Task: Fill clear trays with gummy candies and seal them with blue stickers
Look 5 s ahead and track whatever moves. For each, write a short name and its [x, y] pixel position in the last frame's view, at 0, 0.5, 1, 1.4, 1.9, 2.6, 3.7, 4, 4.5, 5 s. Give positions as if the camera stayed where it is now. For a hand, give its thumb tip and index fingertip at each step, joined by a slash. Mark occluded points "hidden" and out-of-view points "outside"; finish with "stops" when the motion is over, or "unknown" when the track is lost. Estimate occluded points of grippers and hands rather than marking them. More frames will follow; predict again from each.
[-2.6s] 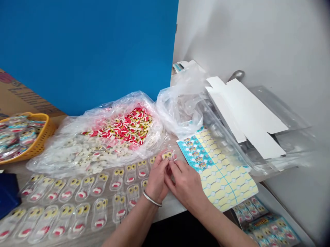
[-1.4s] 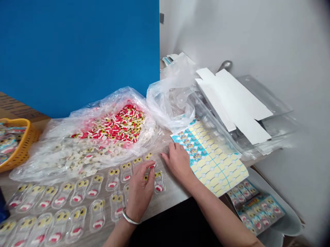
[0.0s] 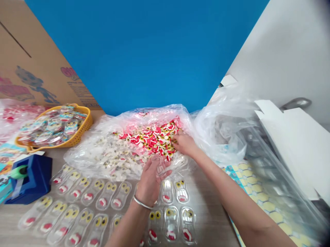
clear plastic tray: [162, 168] [167, 165] [164, 166] [167, 168] [170, 170] [172, 174] [206, 184] [207, 185] [208, 194] [213, 188]
clear plastic lid: hidden hidden hidden hidden hidden hidden hidden [241, 142] [212, 195] [215, 190]
yellow gummy eyes: hidden hidden hidden [167, 159] [168, 162] [171, 163] [207, 176] [209, 179] [212, 188] [215, 183]
red gummy teeth: hidden hidden hidden hidden hidden [173, 175] [211, 192] [211, 193] [211, 206] [216, 197]
left hand: [161, 157]/[160, 156] [163, 157]/[167, 156] [169, 158]/[167, 160] [169, 159]/[169, 159] [171, 163]/[169, 161] [175, 166]/[174, 164] [213, 184]/[211, 177] [208, 179]/[210, 178] [220, 197]/[218, 187] [197, 180]/[193, 171]
right hand: [175, 142]/[173, 142] [173, 151]/[172, 151] [175, 143]/[175, 144] [174, 158]/[172, 160] [177, 144]/[173, 145] [177, 177]/[177, 178] [226, 142]/[225, 137] [241, 148]/[236, 142] [228, 215]/[215, 205] [215, 189]/[214, 185]

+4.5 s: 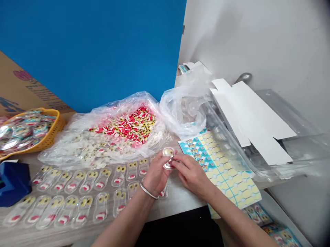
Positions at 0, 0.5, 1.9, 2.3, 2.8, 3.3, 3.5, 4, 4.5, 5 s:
clear plastic tray: [168, 158] [178, 156] [165, 157] stops
clear plastic tray: hidden hidden hidden [272, 155] [190, 168] [173, 170] [174, 172] [168, 167] [177, 167] [177, 168]
clear plastic lid: [168, 157] [178, 156] hidden hidden hidden hidden hidden hidden hidden hidden
yellow gummy eyes: [168, 152] [178, 151] hidden hidden [165, 153] stops
red gummy teeth: [168, 165] [179, 161] hidden hidden hidden hidden hidden hidden hidden hidden
left hand: [172, 156]/[173, 151] [155, 148]/[155, 144] [179, 148]/[176, 146] [189, 156]/[184, 153] [189, 164]/[191, 156] [176, 172]/[175, 159] [176, 172]/[175, 161] [172, 167]/[168, 158] [180, 172]/[176, 158] [179, 171]/[177, 160]
right hand: [181, 168]/[171, 163] [177, 156]/[178, 154] [246, 149]/[241, 149] [277, 161]/[273, 162] [192, 176]/[192, 179] [175, 167]/[176, 169] [175, 167]/[177, 170] [191, 154]/[192, 157] [178, 169]/[177, 171] [179, 167]/[179, 170]

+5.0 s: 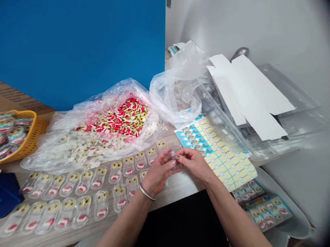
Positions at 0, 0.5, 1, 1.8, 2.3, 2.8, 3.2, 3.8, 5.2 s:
clear plastic tray: [173, 158] [167, 154] [172, 156] [119, 139] [118, 137] [119, 135] [124, 137] [124, 141] [164, 153]
clear plastic tray: hidden [176, 144] hidden hidden hidden hidden hidden hidden [187, 139]
yellow gummy eyes: hidden hidden hidden hidden hidden [130, 120] [127, 133] [122, 137] [163, 147]
red gummy teeth: hidden hidden hidden hidden hidden hidden hidden [130, 126] [165, 158]
left hand: [176, 161]/[173, 150] [174, 159]/[168, 147] [172, 157]/[169, 148] [115, 134]/[117, 130] [115, 133]/[117, 129] [117, 132]/[121, 129] [125, 132]/[127, 130] [123, 136]/[126, 137] [166, 150]/[166, 148]
right hand: [175, 157]/[176, 159] [178, 143]/[180, 146] [174, 153]/[174, 156] [135, 119]/[134, 121] [130, 120]/[129, 121] [131, 120]/[129, 122] [133, 139]/[128, 137] [130, 127]/[126, 128] [186, 145]/[183, 142]

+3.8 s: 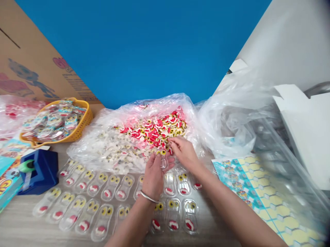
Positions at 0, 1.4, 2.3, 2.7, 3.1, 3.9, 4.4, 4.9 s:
clear plastic tray: [162, 159] [217, 197] [216, 199] [212, 192] [215, 195] [235, 222] [227, 209] [230, 208]
clear plastic tray: hidden [240, 184] [245, 186] [232, 178] hidden hidden hidden hidden
clear plastic lid: hidden hidden hidden hidden [270, 132] [251, 236] [243, 219] [252, 213]
yellow gummy eyes: [161, 153] [251, 212] [247, 214] [245, 201] [249, 206] outside [277, 244] [276, 235]
red gummy teeth: [170, 142] [228, 214] [225, 214] [221, 205] [224, 208] outside [242, 231] [243, 228]
left hand: [164, 154]/[164, 154] [212, 189]/[210, 186] [203, 185]/[209, 184] [204, 182]/[205, 181] [206, 185]/[207, 183] [229, 205]/[227, 201] [228, 199]/[219, 189] [225, 193]/[223, 189]
right hand: [170, 143]/[165, 143] [234, 189]/[229, 182] [246, 181]/[240, 184] [235, 141]/[231, 135] [256, 139]/[249, 135] [233, 231]/[227, 229] [232, 207]/[225, 199] [241, 194]/[237, 184]

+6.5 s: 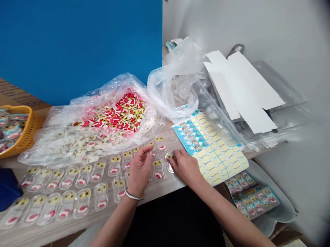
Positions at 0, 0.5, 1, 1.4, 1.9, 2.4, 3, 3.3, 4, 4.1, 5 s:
clear plastic tray: hidden hidden hidden hidden hidden hidden hidden [175, 148] [168, 133] [165, 133] [114, 134]
left hand: [153, 152]/[154, 148] [162, 158]/[166, 151] [172, 172]/[173, 152] [164, 176]/[165, 154] [160, 177]/[160, 159] [160, 176]/[160, 160] [159, 173]/[160, 158] [160, 175]/[161, 156] [166, 136]/[162, 130] [167, 131]/[164, 128] [117, 128]/[117, 128]
right hand: [170, 158]/[175, 157] [178, 143]/[175, 141] [175, 164]/[175, 157] [172, 167]/[169, 159] [167, 170]/[163, 161] [166, 173]/[164, 163] [167, 168]/[166, 159] [173, 152]/[171, 148] [174, 136]/[172, 129] [169, 135]/[168, 129] [131, 115]/[130, 116]

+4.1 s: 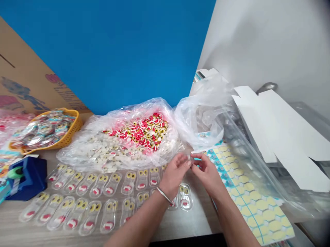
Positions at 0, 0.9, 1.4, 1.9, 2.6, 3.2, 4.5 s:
clear plastic tray: [188, 161] [139, 150] [145, 150] [146, 153] [139, 152] [158, 161] [178, 166]
yellow gummy eyes: hidden hidden [145, 144] [144, 145] [138, 147] [159, 153] [177, 159]
red gummy teeth: hidden hidden hidden hidden [154, 135] [158, 164] [178, 172]
left hand: [192, 161]/[188, 155] [143, 145]/[141, 145] [146, 146]/[147, 140] [146, 146]/[148, 144] [139, 146]/[140, 144] [160, 157]/[160, 149] [183, 167]/[179, 157]
right hand: [191, 164]/[191, 156] [154, 132]/[153, 133] [147, 148]/[144, 147] [149, 144]/[146, 144] [156, 136]/[155, 138] [163, 172]/[160, 168] [205, 126]/[205, 124]

